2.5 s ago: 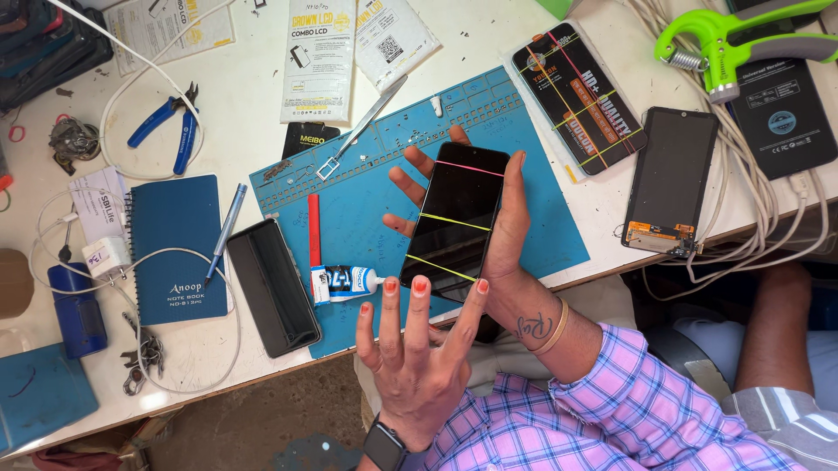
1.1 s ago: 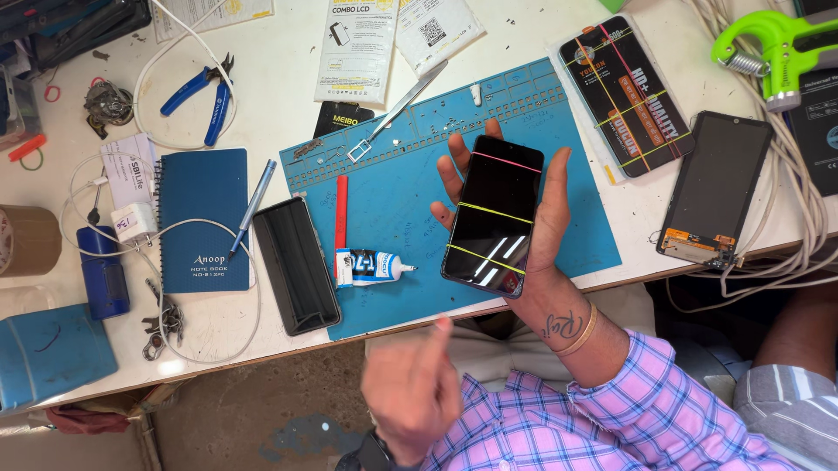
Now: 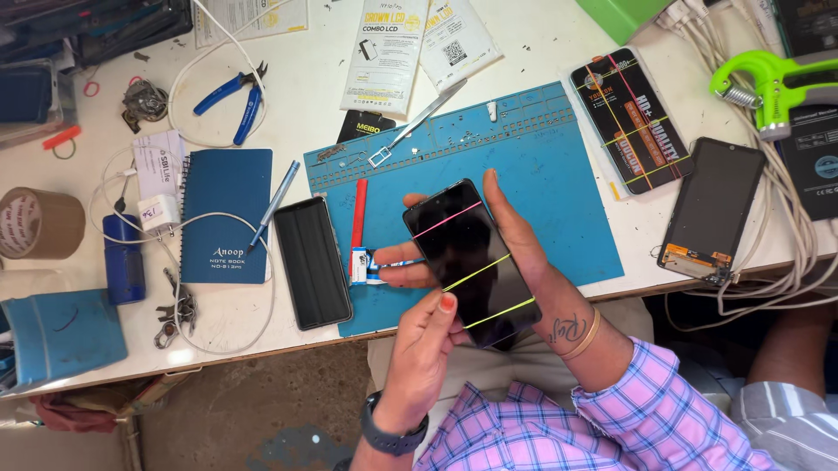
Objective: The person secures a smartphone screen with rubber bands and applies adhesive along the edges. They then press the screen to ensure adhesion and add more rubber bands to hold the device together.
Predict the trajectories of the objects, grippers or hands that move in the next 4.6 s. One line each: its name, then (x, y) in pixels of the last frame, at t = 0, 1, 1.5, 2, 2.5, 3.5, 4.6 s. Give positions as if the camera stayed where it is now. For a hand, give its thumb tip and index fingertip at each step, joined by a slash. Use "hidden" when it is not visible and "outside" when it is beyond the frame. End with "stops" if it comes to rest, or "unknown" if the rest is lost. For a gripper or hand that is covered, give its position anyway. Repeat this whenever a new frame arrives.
black smartphone wrapped in rubber bands: (471, 264) (460, 218) (456, 218) (456, 220) stops
blue and white adhesive tube: (373, 267) (393, 269) (395, 309) (465, 310) (476, 305) (466, 304) (450, 295)
left hand: (445, 290)/(468, 310) (388, 284)/(393, 246) (394, 312)/(381, 263) (472, 313)/(471, 272) (477, 305)/(483, 269) (468, 304)/(473, 267) (442, 304)/(451, 260)
right hand: (492, 167)/(401, 199) (560, 158)/(443, 154) (555, 159)/(444, 153) (555, 161)/(444, 155) (559, 157)/(444, 151) (562, 155)/(441, 153) (564, 162)/(448, 157)

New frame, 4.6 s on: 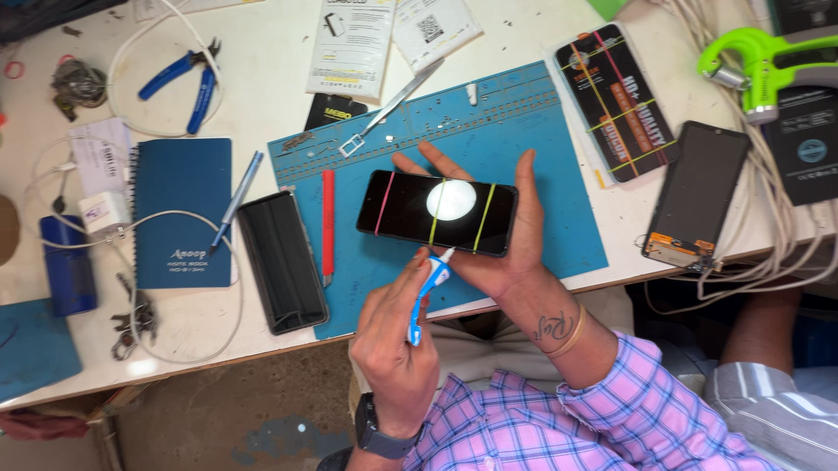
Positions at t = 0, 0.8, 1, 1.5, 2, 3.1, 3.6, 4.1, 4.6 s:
blue and white adhesive tube: (427, 290) (401, 290) (399, 291) (383, 286) (372, 286) (364, 285) (355, 270) stops
left hand: (418, 305)/(424, 260) (395, 300)/(396, 257) (395, 298)/(396, 257) (373, 296)/(374, 254) (362, 300)/(363, 256) (353, 295)/(355, 258) (356, 260)/(317, 228) (379, 281)/(389, 233) (407, 284)/(426, 244)

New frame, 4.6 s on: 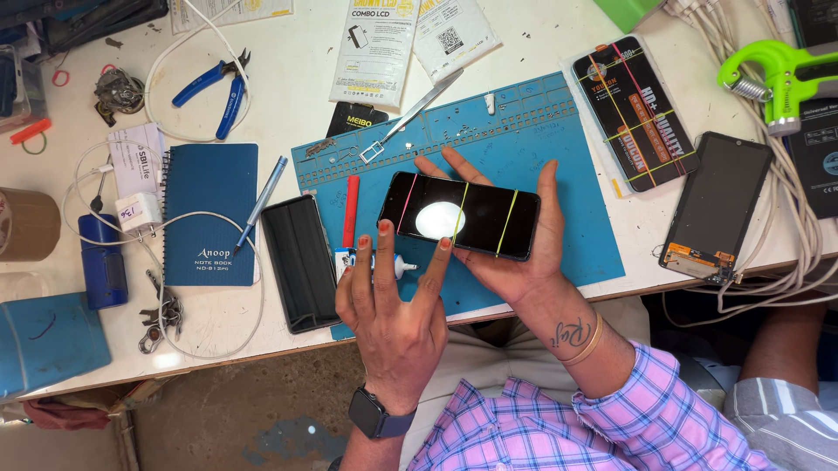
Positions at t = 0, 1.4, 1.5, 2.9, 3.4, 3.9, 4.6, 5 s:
black smartphone wrapped in rubber bands: (460, 216) (460, 215) (460, 215) (456, 233) (454, 230) (464, 189) stops
blue and white adhesive tube: (371, 266) (371, 266) (371, 266) (371, 266) (373, 270) (375, 274) (374, 277) (417, 276)
left hand: (424, 283)/(445, 244) (462, 291)/(514, 259) (461, 292)/(517, 259) (344, 252)/(318, 211) (368, 242)/(351, 199) (369, 287)/(375, 248) (380, 280)/(385, 245) (403, 298)/(401, 243)
right hand: (565, 156)/(442, 151) (566, 158)/(443, 149) (565, 158)/(444, 148) (557, 151)/(426, 161) (568, 152)/(440, 140) (574, 161)/(466, 142) (578, 160)/(473, 134) (577, 160)/(473, 135)

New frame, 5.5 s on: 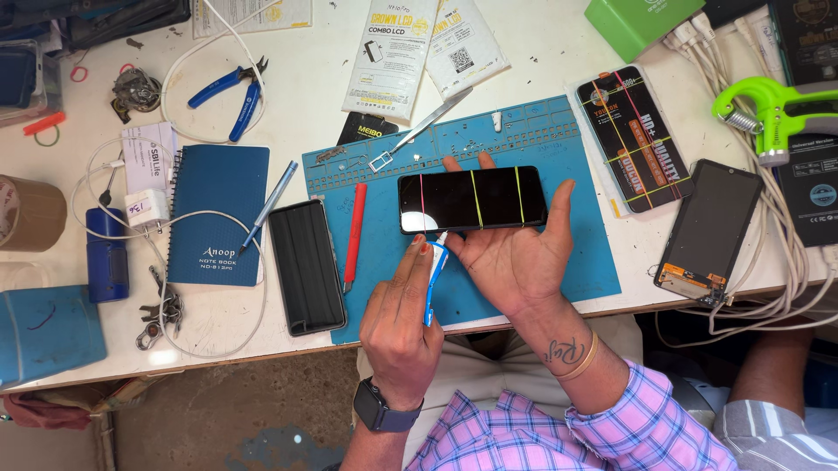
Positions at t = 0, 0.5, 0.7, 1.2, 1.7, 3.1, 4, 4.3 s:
blue and white adhesive tube: (433, 276) (430, 277) (427, 276) (414, 278) (412, 279) (391, 269) stops
left hand: (411, 302)/(424, 245) (409, 305)/(421, 247) (406, 308)/(415, 247) (397, 305)/(402, 248) (394, 301)/(401, 248) (435, 274)/(425, 234) (462, 272)/(459, 232) (484, 274)/(487, 232)

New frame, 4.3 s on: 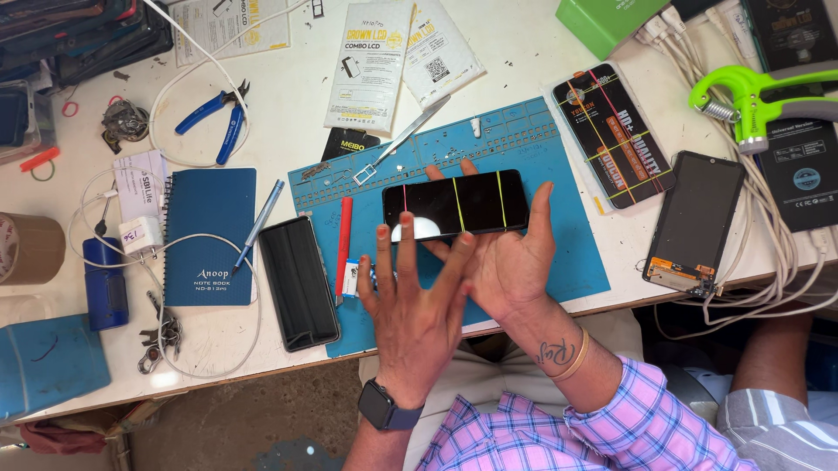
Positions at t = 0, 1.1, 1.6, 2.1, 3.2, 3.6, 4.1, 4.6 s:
black smartphone wrapped in rubber bands: (456, 205) (479, 237) (471, 246) (461, 238) (470, 234) (458, 224) (453, 225) (475, 217)
left hand: (467, 280)/(468, 238) (419, 314)/(409, 285) (474, 370)/(455, 335) (457, 378)/(451, 354) (346, 297)/(342, 301) (307, 380)/(310, 380) (323, 341)/(309, 333) (317, 363)/(306, 354)
right hand: (557, 181)/(458, 160) (542, 179)/(444, 174) (536, 184)/(437, 178) (534, 196)/(450, 170) (505, 216)/(475, 184) (492, 206)/(461, 182) (498, 204)/(483, 167) (524, 211)/(505, 158)

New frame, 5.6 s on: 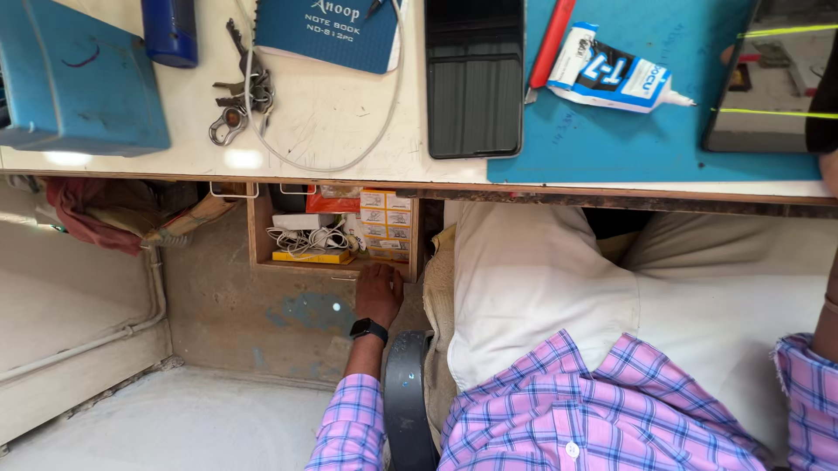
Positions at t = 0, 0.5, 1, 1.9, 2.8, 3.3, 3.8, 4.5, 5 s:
black smartphone wrapped in rubber bands: (779, 59) (799, 54) outside outside outside outside outside outside outside
wooden drawer with cables and small boxes: (334, 233) (352, 240) stops
left hand: (396, 272)/(391, 273) (369, 253)/(364, 252) (384, 245)/(375, 252) (385, 273)/(380, 274) outside outside outside outside outside
right hand: (831, 81)/outside outside outside outside outside outside (834, 23)/(837, 21) outside outside

